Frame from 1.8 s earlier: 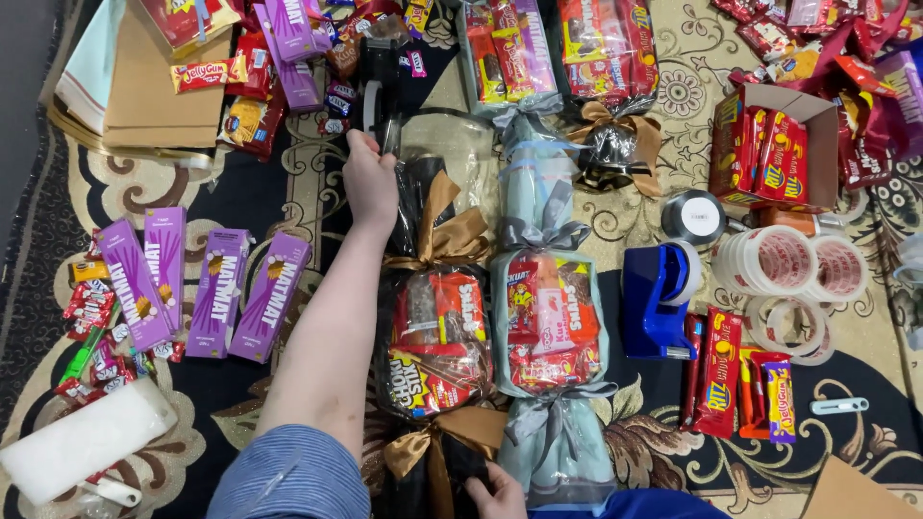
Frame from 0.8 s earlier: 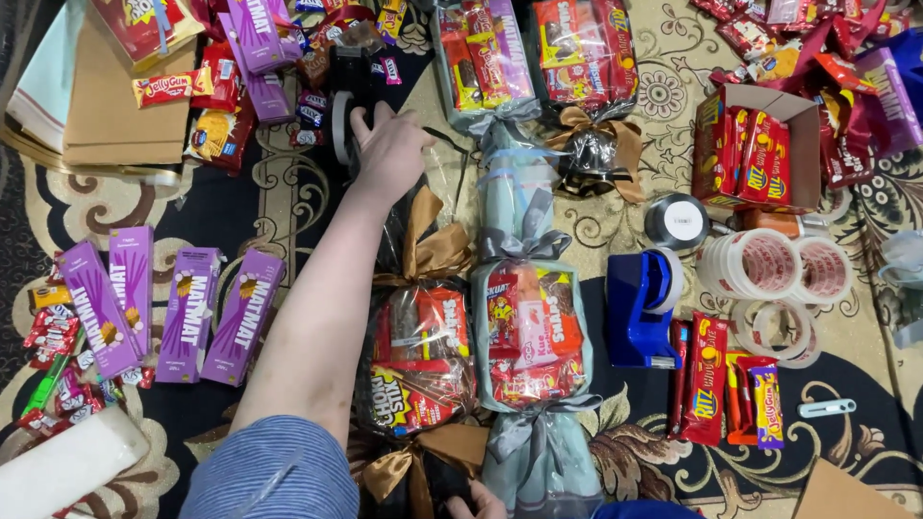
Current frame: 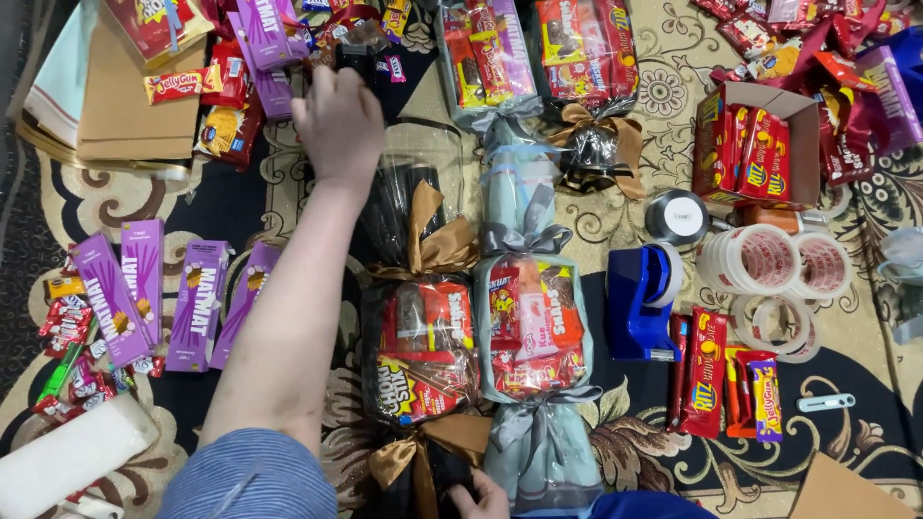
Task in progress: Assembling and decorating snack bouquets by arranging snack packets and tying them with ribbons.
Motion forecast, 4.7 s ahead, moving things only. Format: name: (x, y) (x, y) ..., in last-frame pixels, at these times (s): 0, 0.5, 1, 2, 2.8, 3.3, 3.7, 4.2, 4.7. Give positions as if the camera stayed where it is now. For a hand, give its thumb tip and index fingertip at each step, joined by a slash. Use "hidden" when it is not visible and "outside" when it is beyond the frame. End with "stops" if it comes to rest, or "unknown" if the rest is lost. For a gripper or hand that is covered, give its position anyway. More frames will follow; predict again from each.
black-wrapped snack bouquet with gold ribbons: (423, 346) (423, 348) (432, 346) (420, 368) stops
light-blue-wrapped snack bouquet with grey ribbons: (534, 327) (534, 327) (534, 327) (530, 301) (529, 301) (529, 308) (534, 313) (535, 325) (538, 334)
left hand: (358, 88)/(362, 92) (362, 160)/(379, 162) (361, 300)/(347, 274) outside/(526, 514) (521, 413)/(514, 407) (506, 412)/(507, 416) (504, 427)/(505, 429) (481, 507)/(477, 501) outside
right hand: (456, 493)/(453, 472) (456, 491)/(453, 470) (460, 481)/(448, 468) (575, 425)/(580, 410) (595, 399)/(598, 384) (598, 397)/(594, 389) (608, 406)/(596, 399) (592, 437)/(595, 428) (559, 455)/(561, 449)

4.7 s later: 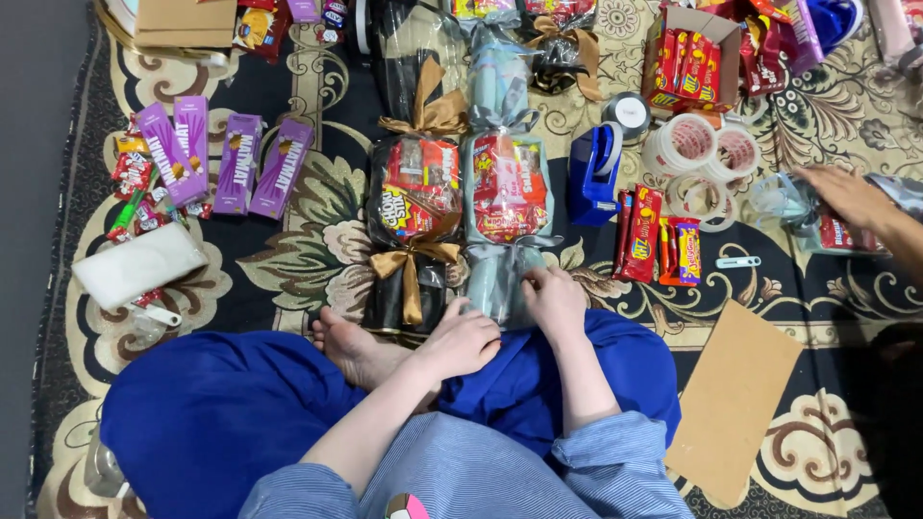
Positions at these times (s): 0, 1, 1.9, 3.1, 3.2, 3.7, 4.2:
left hand: (501, 341)/(493, 341) (359, 254)/(360, 251) (400, 324)/(390, 319) (474, 327)/(478, 310) (491, 334)/(500, 308) (496, 332)/(499, 302) (497, 334)/(504, 310)
right hand: (524, 285)/(526, 284) (455, 303)/(454, 299) (438, 332)/(453, 319) (534, 255)/(545, 249) (528, 256)/(532, 253) (520, 262)/(526, 257) (530, 277)/(542, 286)

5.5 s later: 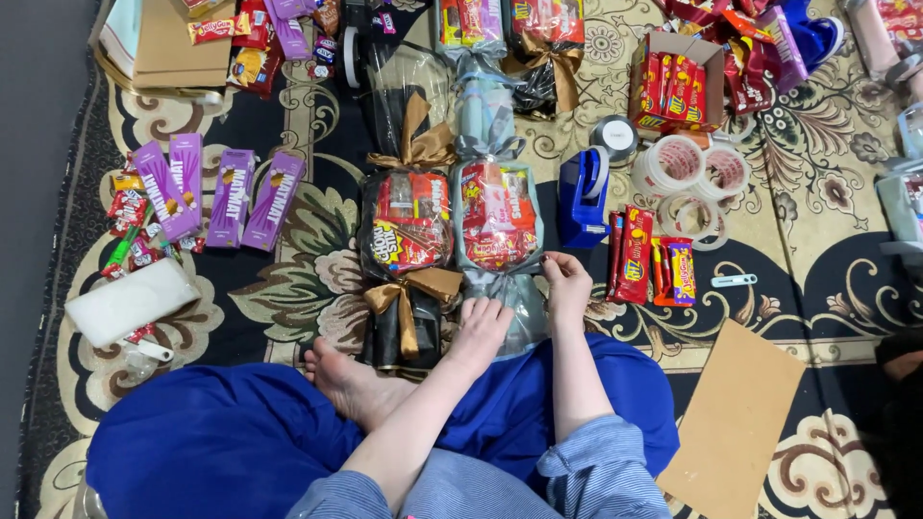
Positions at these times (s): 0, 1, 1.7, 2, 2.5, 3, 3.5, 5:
left hand: (506, 316)/(506, 318) (510, 320)/(505, 319) (508, 316)/(506, 321) (506, 324)/(509, 326) (480, 276)/(474, 264) (469, 270)/(469, 272) (459, 269)/(461, 273) (498, 330)/(501, 315)
right hand: (544, 263)/(546, 256) (544, 262)/(544, 251) (547, 260)/(548, 255) (549, 261)/(549, 252) (538, 265)/(540, 258) (543, 271)/(545, 266) (544, 273)/(544, 269) (527, 292)/(524, 295)

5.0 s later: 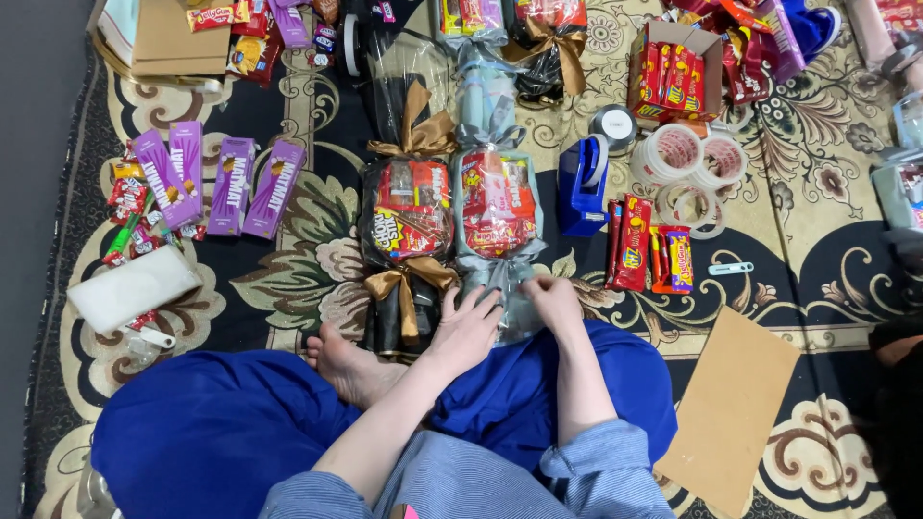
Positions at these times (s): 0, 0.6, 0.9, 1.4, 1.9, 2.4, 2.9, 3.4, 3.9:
left hand: (497, 324)/(500, 310) (494, 340)/(497, 319) (496, 342)/(498, 320) (496, 342)/(499, 320) (495, 341)/(499, 320) (519, 274)/(522, 258) (516, 266)/(515, 265) (508, 263)/(514, 259) (460, 259)/(464, 256)
right hand: (526, 287)/(522, 291) (546, 261)/(546, 249) (548, 254)/(551, 251) (543, 256)/(544, 246) (544, 254)/(551, 252) (527, 264)/(527, 256) (530, 256)/(526, 261) (556, 246)/(540, 265) (552, 259)/(554, 248)

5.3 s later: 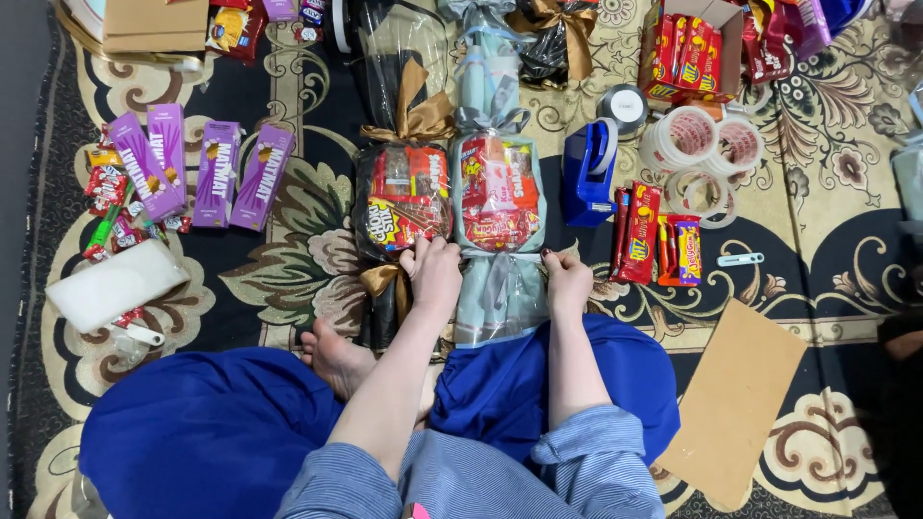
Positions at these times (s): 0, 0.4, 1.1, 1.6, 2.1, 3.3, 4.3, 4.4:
left hand: (458, 250)/(459, 257) (378, 263)/(368, 258) (355, 262)/(356, 256) (365, 272)/(364, 267) (419, 289)/(428, 268) (402, 298)/(412, 297) (368, 271)/(369, 272) (371, 273)/(370, 274)
right hand: (548, 254)/(547, 258) (537, 252)/(534, 246) (465, 276)/(464, 271) (463, 272)/(460, 234) (445, 268)/(445, 246) (442, 285)/(445, 280) (444, 277)/(444, 275) (439, 289)/(449, 272)

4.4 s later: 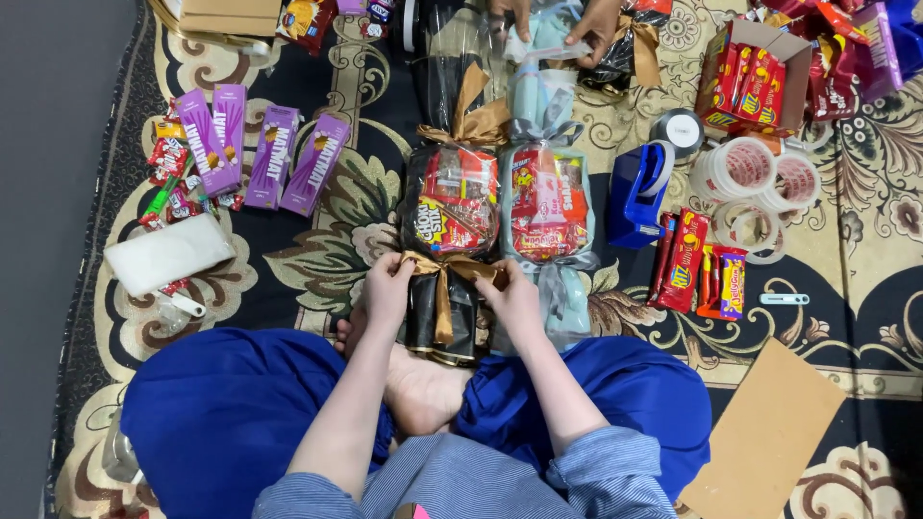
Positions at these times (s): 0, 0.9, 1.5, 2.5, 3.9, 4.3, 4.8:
left hand: (412, 263)/(411, 264) (406, 257)/(409, 258) (416, 261)/(420, 254) (459, 259)/(459, 257) (414, 271)/(415, 271) (399, 262)/(408, 262) (427, 303)/(412, 309)
right hand: (480, 285)/(491, 270) (490, 281)/(490, 277) (487, 275)/(499, 267) (484, 275)/(498, 270) (481, 280)/(482, 279) (485, 282)/(490, 285) (483, 308)/(489, 306)

